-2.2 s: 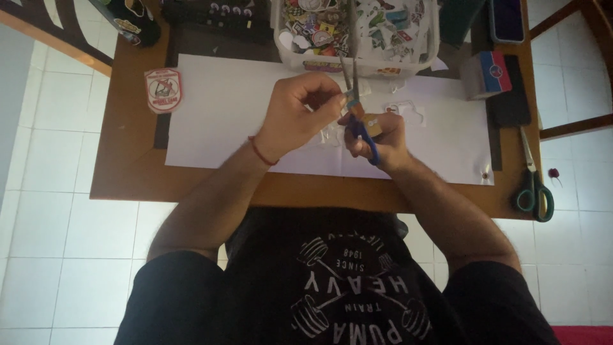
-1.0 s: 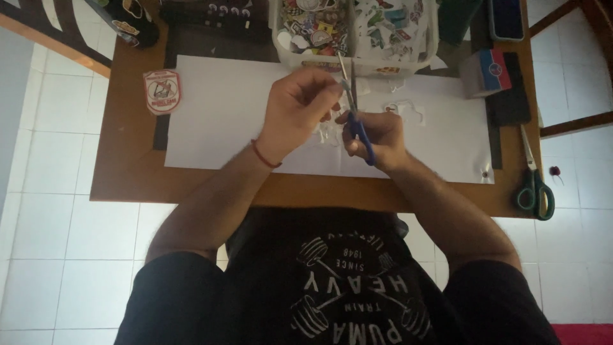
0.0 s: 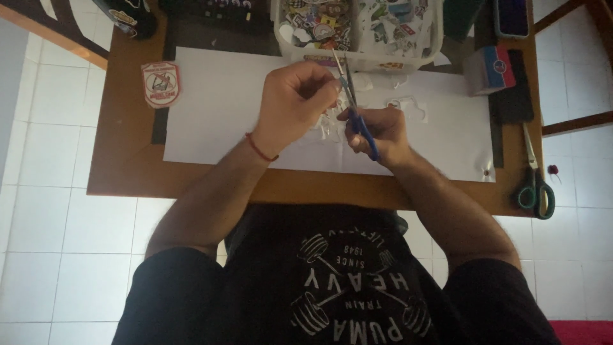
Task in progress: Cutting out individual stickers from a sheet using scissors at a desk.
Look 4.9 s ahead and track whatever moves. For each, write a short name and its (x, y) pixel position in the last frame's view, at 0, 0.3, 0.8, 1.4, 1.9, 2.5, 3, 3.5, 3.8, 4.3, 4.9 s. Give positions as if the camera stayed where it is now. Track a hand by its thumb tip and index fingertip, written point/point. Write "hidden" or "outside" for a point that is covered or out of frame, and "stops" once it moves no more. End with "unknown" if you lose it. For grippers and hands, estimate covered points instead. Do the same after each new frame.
Bart Simpson sticker: (339, 88) (338, 89) (337, 87) (340, 91) (340, 91) (339, 98) (334, 105) (342, 90) (340, 91) (337, 91) (335, 94)

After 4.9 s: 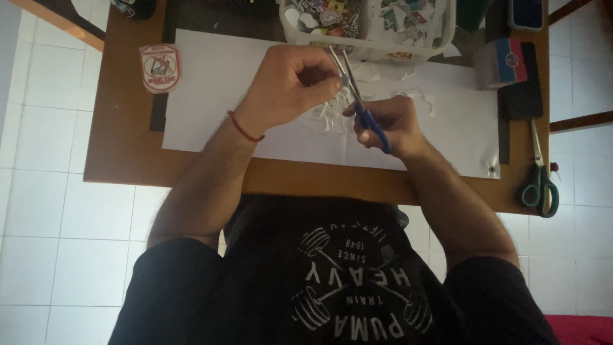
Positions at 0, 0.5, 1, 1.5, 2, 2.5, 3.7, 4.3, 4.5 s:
blue-handled scissors: (359, 100) (360, 99) (358, 100) (357, 101) (389, 83) (383, 79) (388, 71) (392, 73) (382, 81)
Bart Simpson sticker: (344, 83) (346, 83) (344, 84) (341, 84) (353, 116) (350, 98) (346, 85) (344, 117) (342, 123)
left hand: (340, 82)/(338, 86) (343, 84)/(341, 89) (342, 84)/(338, 89) (340, 85)/(336, 88) (350, 120)/(351, 111) (346, 83)/(350, 61) (348, 79)/(347, 77) (344, 110)/(342, 107) (352, 117)/(351, 114)
right hand: (359, 138)/(347, 117) (360, 136)/(347, 115) (358, 136)/(348, 118) (358, 136)/(350, 117) (361, 124)/(366, 94) (356, 108)/(361, 85) (354, 104)/(364, 82) (356, 109)/(367, 83) (356, 108)/(365, 86)

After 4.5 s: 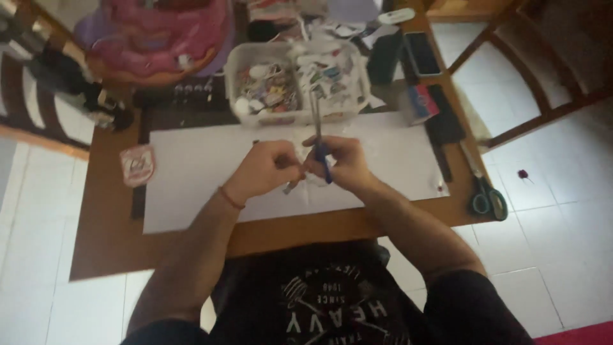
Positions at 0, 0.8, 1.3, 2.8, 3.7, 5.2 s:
blue-handled scissors: (319, 140) (348, 125) (321, 99) (318, 129) stops
Bart Simpson sticker: (295, 178) (299, 139) (271, 61) (263, 91) (269, 95) (272, 93)
left hand: (301, 172)/(301, 169) (311, 137)/(308, 139) (299, 59)/(292, 74) (291, 97)/(282, 94) (295, 106)/(294, 102) (297, 105)/(293, 103)
right hand: (303, 164)/(307, 146) (315, 147)/(323, 125) (307, 142)/(306, 136) (284, 184)/(292, 164) (310, 175)/(302, 164) (311, 179)/(300, 157)

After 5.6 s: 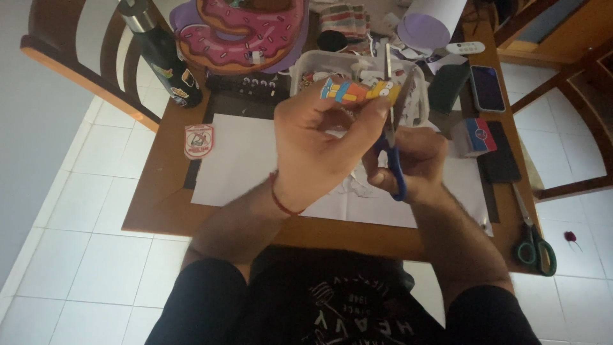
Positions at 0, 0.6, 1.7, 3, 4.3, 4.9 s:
blue-handled scissors: (390, 130) (393, 135) (399, 135) (500, 116) (492, 108) (470, 104)
Bart Simpson sticker: (358, 92) (362, 101) (369, 115) (411, 124) (403, 124) (388, 138)
left hand: (381, 104)/(373, 101) (382, 109)/(376, 110) (387, 113)/(379, 119) (415, 135)/(388, 145) (406, 137)/(384, 148) (392, 153)/(385, 153)
right hand: (371, 180)/(366, 166) (375, 186)/(365, 166) (377, 183)/(376, 172) (478, 124)/(478, 110) (425, 130)/(438, 101) (411, 130)/(424, 122)

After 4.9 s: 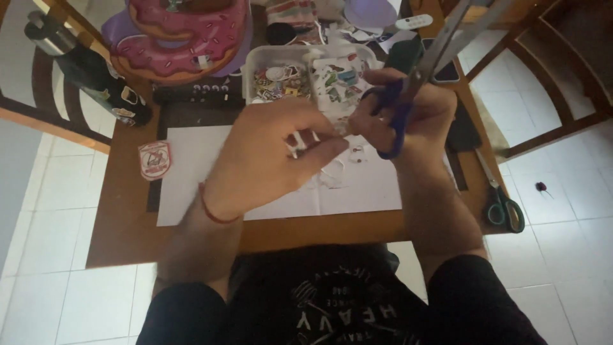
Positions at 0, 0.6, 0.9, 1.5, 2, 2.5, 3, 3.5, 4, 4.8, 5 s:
blue-handled scissors: (414, 81) (429, 54) (423, 66) (425, 105) (423, 59) (446, 48) (435, 59) (439, 62) (452, 63) (325, 142) (325, 138)
Bart Simpson sticker: (339, 128) (296, 67) hidden hidden hidden hidden hidden hidden hidden hidden hidden
blue rectangular picture sticker: hidden hidden hidden (350, 72) (359, 52) (385, 86) (379, 94) (367, 91) (377, 90) (279, 95) (277, 97)
left hand: (345, 144)/(338, 145) (302, 66)/(293, 67) (295, 65)/(286, 75) (350, 82)/(344, 78) (353, 41)/(355, 29) (368, 107)/(366, 121) (375, 121)/(377, 127) (374, 126)/(375, 127) (377, 138)/(368, 114) (288, 116)/(276, 93) (287, 116)/(275, 94)
right hand: (362, 117)/(372, 107) (379, 87)/(388, 57) (381, 99)/(389, 79) (428, 151)/(418, 93) (427, 83)/(420, 57) (406, 64)/(421, 40) (394, 92)/(404, 47) (386, 94)/(396, 61) (399, 81)/(404, 67) (317, 171)/(316, 167) (317, 172)/(312, 152)

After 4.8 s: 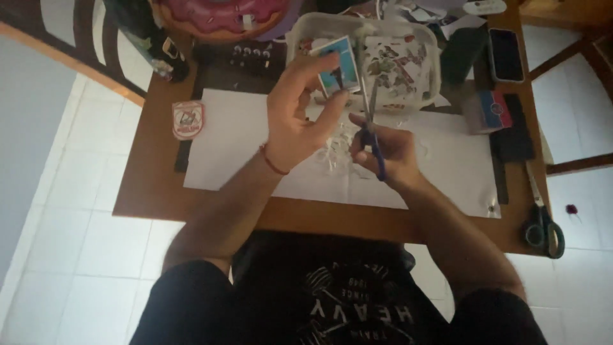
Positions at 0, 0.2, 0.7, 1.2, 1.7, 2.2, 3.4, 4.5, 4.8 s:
blue-handled scissors: (370, 127) (369, 123) (368, 128) (353, 131) (355, 131) (356, 132) (357, 128) (375, 134) (396, 159)
blue rectangular picture sticker: (338, 67) (335, 69) (335, 72) (335, 72) (336, 69) (335, 70) (337, 71) (325, 66) (340, 72)
left hand: (342, 92)/(337, 64) (340, 92)/(335, 65) (337, 93)/(337, 65) (342, 95)/(336, 63) (341, 94)/(332, 60) (341, 95)/(332, 62) (340, 94)/(336, 60) (333, 87)/(322, 60) (343, 95)/(340, 70)
right hand: (357, 156)/(355, 152) (355, 157)/(351, 135) (352, 162)/(347, 159) (342, 164)/(335, 139) (344, 165)/(339, 134) (344, 166)/(339, 135) (344, 162)/(338, 135) (365, 166)/(367, 105) (403, 198)/(400, 139)

